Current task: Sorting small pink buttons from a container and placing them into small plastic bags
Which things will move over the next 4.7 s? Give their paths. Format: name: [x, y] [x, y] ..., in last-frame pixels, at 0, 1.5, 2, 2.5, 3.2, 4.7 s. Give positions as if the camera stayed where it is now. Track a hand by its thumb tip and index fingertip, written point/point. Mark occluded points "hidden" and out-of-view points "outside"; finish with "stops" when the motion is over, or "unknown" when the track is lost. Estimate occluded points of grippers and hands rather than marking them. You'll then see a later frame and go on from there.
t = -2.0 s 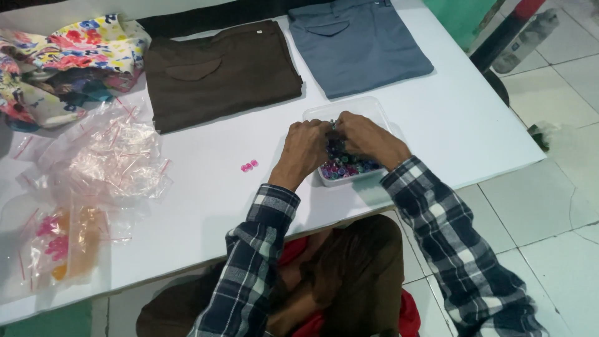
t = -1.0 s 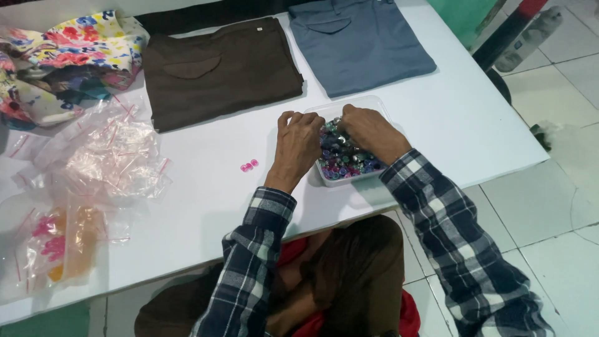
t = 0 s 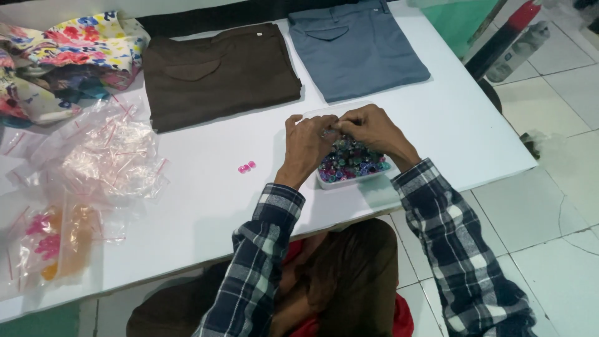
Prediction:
small pink buttons: hidden [351, 131] [298, 143] [250, 168] hidden [254, 175]
left hand: [334, 135]/[337, 121] [347, 140]/[344, 131] [298, 152]/[291, 142] [246, 178]/[241, 167] [273, 164]/[272, 155] [339, 133]/[348, 128]
right hand: [338, 127]/[332, 129] [351, 125]/[350, 128] [293, 146]/[293, 139] [248, 176]/[248, 168] [324, 144]/[322, 140] [357, 139]/[351, 125]

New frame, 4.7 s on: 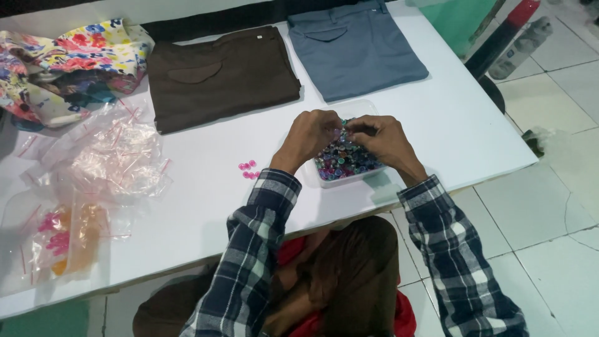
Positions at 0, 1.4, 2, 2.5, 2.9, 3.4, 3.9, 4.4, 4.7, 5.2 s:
small pink buttons: [247, 165] [247, 165] [247, 165] [247, 165] [247, 165] [247, 165] [247, 165] [247, 165] [249, 177] [245, 176]
small pink buttons: hidden [340, 135] [340, 135] [344, 136] [343, 136] [261, 179] [246, 186] [248, 185] hidden hidden
left hand: [332, 132]/[341, 128] [338, 140]/[343, 130] [338, 138]/[344, 133] [340, 138]/[344, 125] [341, 139]/[342, 132] [255, 175]/[249, 172] [244, 188]/[239, 181] [243, 189]/[233, 170] [244, 187]/[240, 172] [242, 186]/[240, 171]
right hand: [350, 138]/[344, 125] [347, 142]/[344, 126] [349, 140]/[341, 127] [343, 147]/[340, 128] [346, 143]/[343, 125] [269, 183]/[269, 176] [248, 190]/[248, 180] [247, 190]/[252, 162] [247, 187]/[244, 166] [241, 186]/[239, 166]

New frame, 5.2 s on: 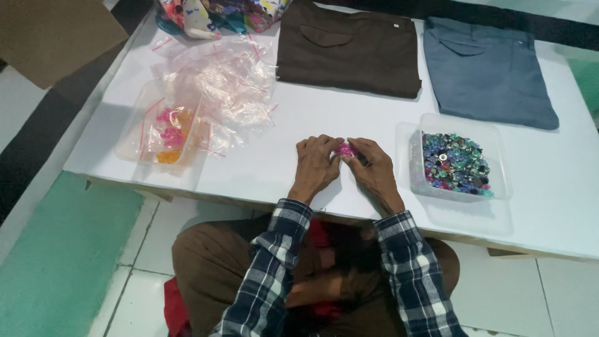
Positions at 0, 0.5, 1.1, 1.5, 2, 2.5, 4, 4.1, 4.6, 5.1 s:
left hand: [339, 157]/[343, 143] [337, 157]/[342, 142] [336, 158]/[340, 144] [337, 159]/[340, 140] [233, 147]/[239, 133] [212, 148]/[215, 135] [319, 135]/[315, 136] [318, 134]/[317, 134] [313, 136]/[309, 132] [308, 130]/[291, 114]
right hand: [344, 157]/[349, 138] [340, 156]/[345, 141] [337, 155]/[341, 143] [339, 158]/[348, 135] [259, 158]/[257, 143] [230, 150]/[226, 143] [342, 127]/[339, 123] [346, 126]/[343, 123] [349, 130]/[350, 129] [343, 135]/[347, 136]

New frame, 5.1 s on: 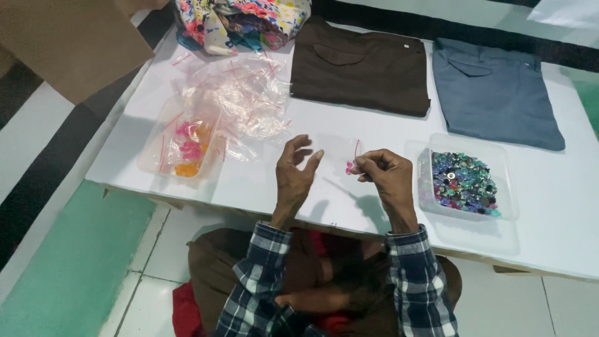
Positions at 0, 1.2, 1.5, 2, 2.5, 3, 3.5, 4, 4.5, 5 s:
left hand: [323, 152]/[307, 136] [330, 149]/[337, 145] [334, 145]/[346, 140] [343, 159]/[341, 159] [332, 160]/[339, 148] [335, 159]/[340, 148] [327, 152]/[330, 141] [330, 153]/[333, 145] [336, 156]/[336, 148] [321, 149]/[324, 137]
right hand: [357, 158]/[360, 158] [350, 161]/[336, 151] [354, 156]/[346, 151] [359, 165]/[354, 162] [366, 168]/[360, 158] [365, 168]/[365, 158] [373, 166]/[370, 156] [365, 174]/[365, 167] [351, 148]/[348, 135] [364, 162]/[364, 153]

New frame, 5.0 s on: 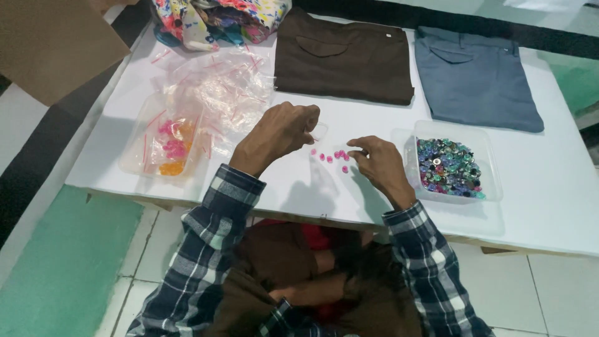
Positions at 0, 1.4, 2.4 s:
small pink buttons: [339, 156] [317, 155] [315, 157]
right hand: [352, 153]/[351, 145] [345, 167]/[343, 158] [326, 136]/[322, 124]

